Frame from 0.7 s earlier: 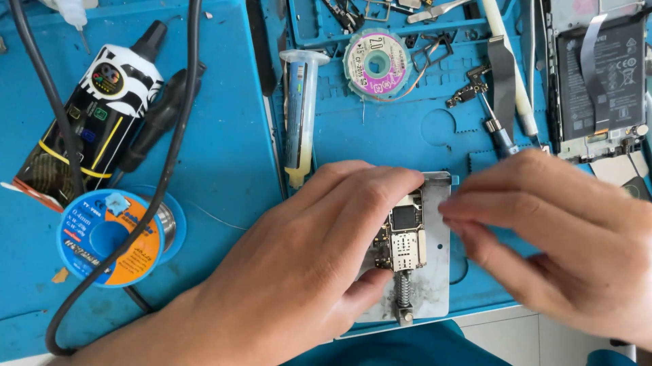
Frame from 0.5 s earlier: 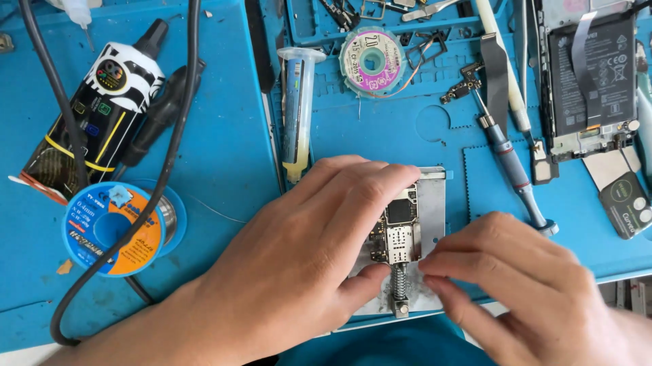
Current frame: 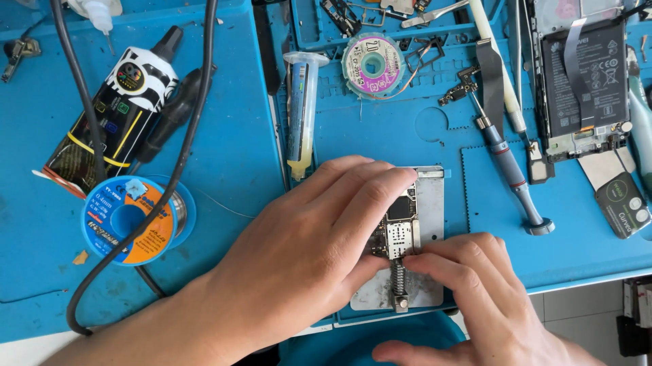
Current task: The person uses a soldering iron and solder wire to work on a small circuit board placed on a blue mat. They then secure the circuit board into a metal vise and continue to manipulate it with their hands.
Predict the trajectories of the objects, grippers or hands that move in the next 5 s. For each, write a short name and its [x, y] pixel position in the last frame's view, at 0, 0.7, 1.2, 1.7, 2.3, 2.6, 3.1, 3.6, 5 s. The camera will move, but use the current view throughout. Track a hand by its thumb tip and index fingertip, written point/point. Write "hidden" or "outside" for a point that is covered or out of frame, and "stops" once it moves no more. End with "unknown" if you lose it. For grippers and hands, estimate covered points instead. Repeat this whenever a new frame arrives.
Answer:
small phone circuit board: [395, 221] [398, 217] [398, 217] [399, 220] [396, 218] [394, 218] [392, 222] [395, 222] [421, 246]
blue-grey precision screwdriver: [507, 163] [507, 163] [533, 243] [506, 284] [474, 265] hidden hidden hidden hidden
left hand: [384, 269]/[415, 176] [384, 269]/[411, 181] [388, 269]/[412, 184] [388, 273]/[413, 189] [379, 277]/[399, 201] [379, 280]/[393, 192] [377, 281]/[391, 186] [379, 266]/[392, 177] [414, 262]/[422, 228]
right hand: [385, 354]/[410, 256] [439, 285]/[470, 235] [536, 255]/[513, 224] [489, 296]/[448, 269] [415, 330]/[435, 248] [386, 327]/[445, 246] [384, 322]/[441, 257] [385, 321]/[439, 257] [388, 326]/[452, 271]

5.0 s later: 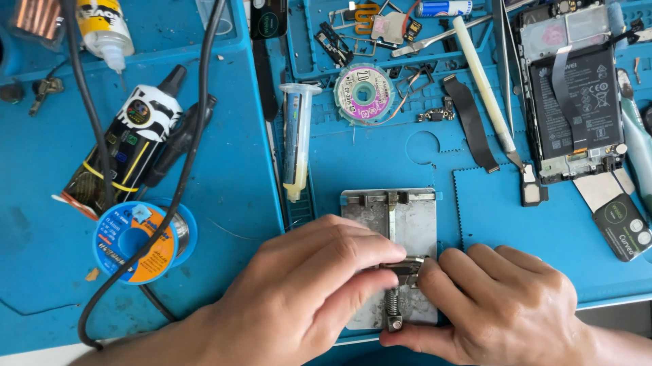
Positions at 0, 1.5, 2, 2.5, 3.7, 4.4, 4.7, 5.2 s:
small phone circuit board: [399, 267] [411, 260] [391, 255] [376, 252] [336, 261] [369, 250] [389, 260] [392, 253]
left hand: [393, 282]/[400, 250] [381, 324]/[380, 328] [365, 265]/[395, 243] [375, 241]/[387, 212] [359, 257]/[378, 231] [371, 303]/[401, 211] [396, 312]/[401, 244] [393, 302]/[411, 220]
right hand: [378, 343]/[442, 289] [380, 329]/[447, 292] [380, 338]/[434, 277] stops

